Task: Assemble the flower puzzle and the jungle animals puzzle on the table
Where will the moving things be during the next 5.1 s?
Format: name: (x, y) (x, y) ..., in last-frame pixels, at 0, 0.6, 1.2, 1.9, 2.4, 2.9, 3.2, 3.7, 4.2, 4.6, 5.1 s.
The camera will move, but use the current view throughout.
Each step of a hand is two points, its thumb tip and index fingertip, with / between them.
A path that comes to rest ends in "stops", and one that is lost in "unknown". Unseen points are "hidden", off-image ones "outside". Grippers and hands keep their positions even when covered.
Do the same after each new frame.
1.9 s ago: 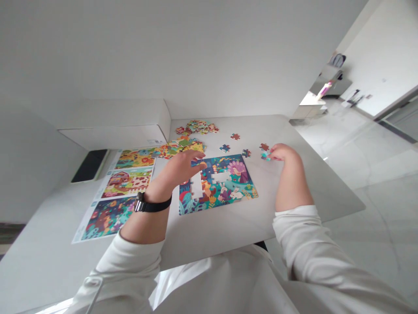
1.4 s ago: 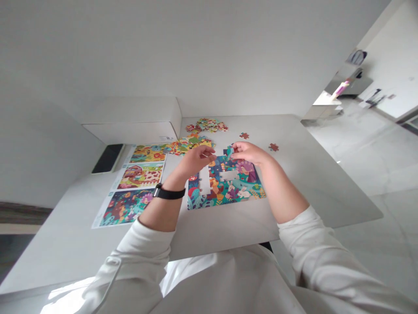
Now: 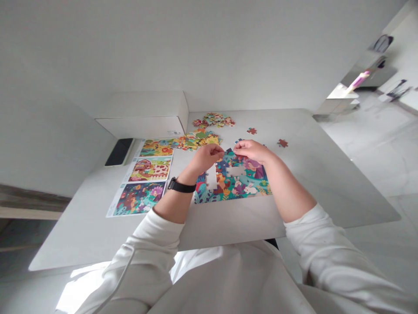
teal puzzle piece: (229, 154) (229, 157) (233, 158) (236, 160) (237, 159) (237, 160) (238, 163) (241, 167) stops
left hand: (226, 154)/(223, 155) (225, 154)/(222, 158) (227, 165)/(228, 164) (229, 170)/(232, 169) (235, 174)/(239, 169) (235, 173)/(238, 171) (235, 174)/(237, 172) (238, 178)/(243, 174) (238, 181)/(240, 178) (236, 180)/(238, 178) (231, 165)/(234, 160)
right hand: (229, 153)/(234, 153) (230, 156)/(235, 157) (231, 155)/(236, 156) (237, 162)/(239, 165) (239, 164)/(239, 167) (244, 169)/(239, 166) (243, 171)/(238, 163) (244, 170)/(245, 169) (245, 172)/(246, 170) (244, 171)/(245, 170) (268, 141)/(266, 140)

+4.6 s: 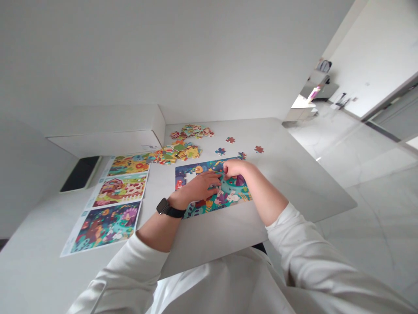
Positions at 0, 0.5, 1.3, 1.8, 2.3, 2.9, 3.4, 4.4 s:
reddish-brown puzzle piece: (259, 149) (258, 149) (256, 148) (204, 164) (196, 171) (198, 171) (197, 177) (196, 191)
left hand: (218, 190)/(221, 188) (212, 176)/(215, 170) (184, 154)/(184, 150) (190, 158)/(188, 154) (194, 172)/(193, 170) (193, 174)/(193, 171) (191, 176)/(193, 172) (192, 187)/(196, 186)
right hand: (226, 180)/(227, 178) (246, 149)/(244, 148) (256, 150)/(259, 149) (208, 164)/(207, 154) (201, 174)/(198, 164) (203, 174)/(199, 165) (201, 179)/(197, 171) (200, 190)/(200, 186)

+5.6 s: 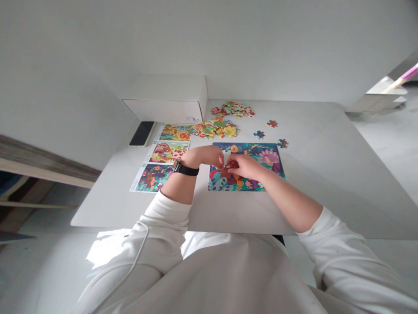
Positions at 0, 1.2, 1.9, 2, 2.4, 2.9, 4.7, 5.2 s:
brown patterned puzzle piece: (272, 123) (272, 123) (272, 123) (272, 123) (272, 123) (272, 123) (257, 126) (231, 155)
left hand: (219, 168)/(221, 169) (220, 171)/(221, 168) (222, 173)/(221, 168) (222, 174)/(221, 168) (223, 178)/(222, 168) (223, 170)/(220, 165) (212, 127)/(209, 137) (228, 153)/(224, 153)
right hand: (229, 171)/(227, 167) (229, 175)/(227, 169) (230, 171)/(232, 169) (230, 173)/(232, 170) (231, 174)/(231, 170) (231, 173)/(230, 170) (258, 128)/(263, 126) (234, 157)/(235, 154)

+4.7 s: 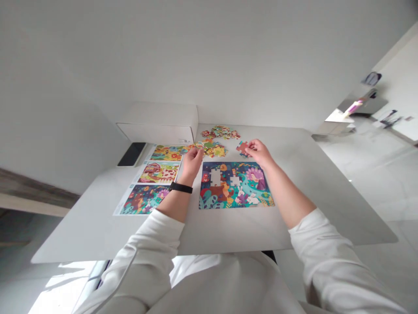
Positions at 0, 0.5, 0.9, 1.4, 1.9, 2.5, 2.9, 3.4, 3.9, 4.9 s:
brown patterned puzzle piece: (243, 148) (221, 174) (218, 177) (217, 177) (216, 179) stops
left hand: (203, 150)/(200, 159) (218, 172)/(215, 173) (218, 173)/(214, 176) (216, 172)/(212, 175) (209, 172)/(209, 173) (210, 178)/(211, 177) (210, 179)/(212, 178) (212, 184)/(213, 179) (213, 185)/(213, 179) (207, 173)/(208, 170)
right hand: (243, 150)/(248, 148) (224, 176)/(225, 174) (223, 178)/(222, 171) (223, 181)/(218, 176) (223, 182)/(217, 180) (220, 185)/(216, 185) (219, 186)/(215, 185) (221, 186)/(217, 186) (220, 191)/(218, 190) (272, 161)/(271, 158)

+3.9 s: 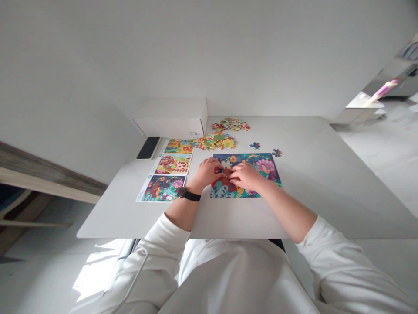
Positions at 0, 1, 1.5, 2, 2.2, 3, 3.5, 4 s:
navy and brown puzzle piece: (277, 153) (277, 153) (278, 151) (278, 147) (272, 149) (258, 150) (258, 141) (231, 157)
left hand: (223, 175)/(222, 169) (216, 163)/(218, 161) (217, 163)/(218, 160) (216, 162)/(218, 159) (217, 162)/(219, 159) (218, 162)/(220, 158) (211, 162)/(216, 155) (213, 162)/(216, 157)
right hand: (230, 181)/(228, 180) (284, 151)/(283, 148) (277, 156)/(280, 153) (278, 147)/(281, 145) (273, 149)/(273, 146) (257, 151)/(262, 153) (261, 143)/(265, 143) (236, 157)/(236, 157)

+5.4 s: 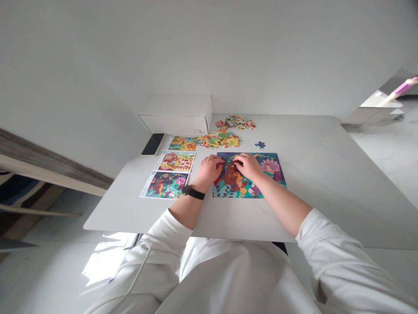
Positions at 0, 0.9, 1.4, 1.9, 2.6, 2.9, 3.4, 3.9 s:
right hand: (235, 163)/(232, 163) (234, 168)/(230, 168) (234, 170)/(234, 171) (264, 137)/(262, 134) (257, 150)/(259, 144) (258, 150)/(259, 144) stops

